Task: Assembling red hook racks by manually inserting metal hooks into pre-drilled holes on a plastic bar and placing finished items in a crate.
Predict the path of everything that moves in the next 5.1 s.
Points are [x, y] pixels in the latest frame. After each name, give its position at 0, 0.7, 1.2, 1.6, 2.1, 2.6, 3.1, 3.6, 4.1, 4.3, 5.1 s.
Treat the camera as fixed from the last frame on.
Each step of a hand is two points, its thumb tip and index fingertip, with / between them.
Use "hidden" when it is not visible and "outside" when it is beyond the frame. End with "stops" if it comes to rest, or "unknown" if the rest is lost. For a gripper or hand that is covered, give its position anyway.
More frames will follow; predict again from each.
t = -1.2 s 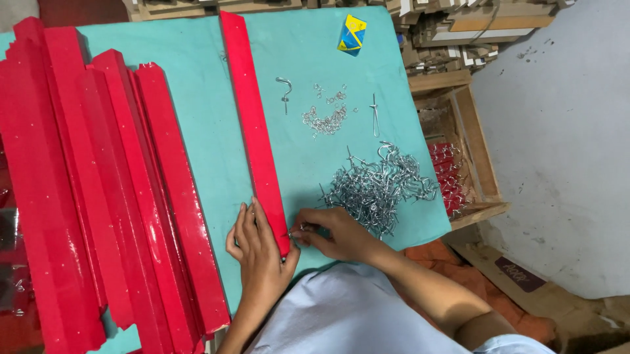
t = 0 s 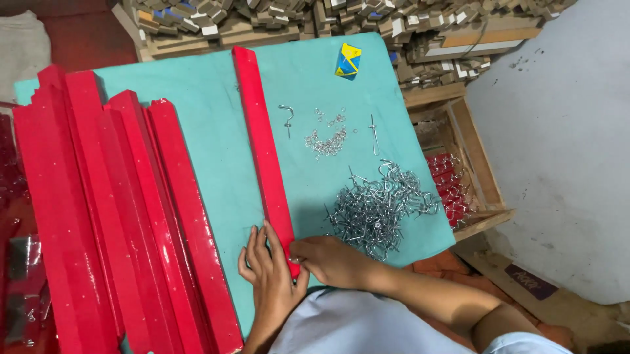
metal screw hook: [288, 120] [288, 120] [288, 120] [282, 126] [289, 180] [298, 203] [298, 202] [294, 213] [289, 213] [287, 213] [279, 212]
looped wire tool: [374, 134] [365, 133] [363, 140] [362, 145] [359, 152] stops
right hand: [305, 262]/[299, 263] [371, 146]/[371, 146] [284, 126]/[292, 101] [290, 138]/[287, 126] [286, 182]/[294, 175] [290, 207]/[297, 208] [289, 208]/[302, 209] [290, 213]/[294, 219] [306, 211]/[289, 215] [289, 209]/[294, 215] [317, 223]/[306, 204]

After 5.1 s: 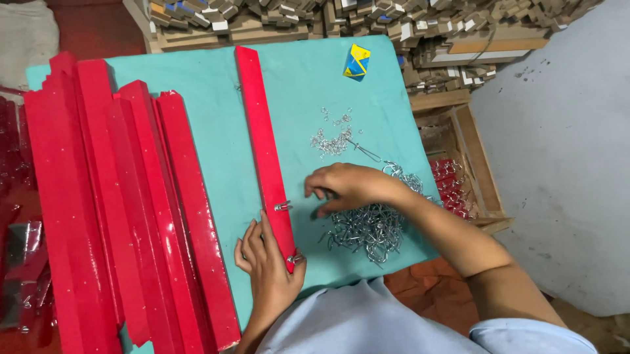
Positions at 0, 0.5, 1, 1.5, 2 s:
small tangle of metal hooks: hidden [346, 195] [336, 175] [314, 168] [318, 165]
right hand: [319, 218]/[309, 199] [339, 206]/[338, 204] [333, 153]/[333, 152] [307, 151]/[302, 148] [330, 170]/[311, 162]

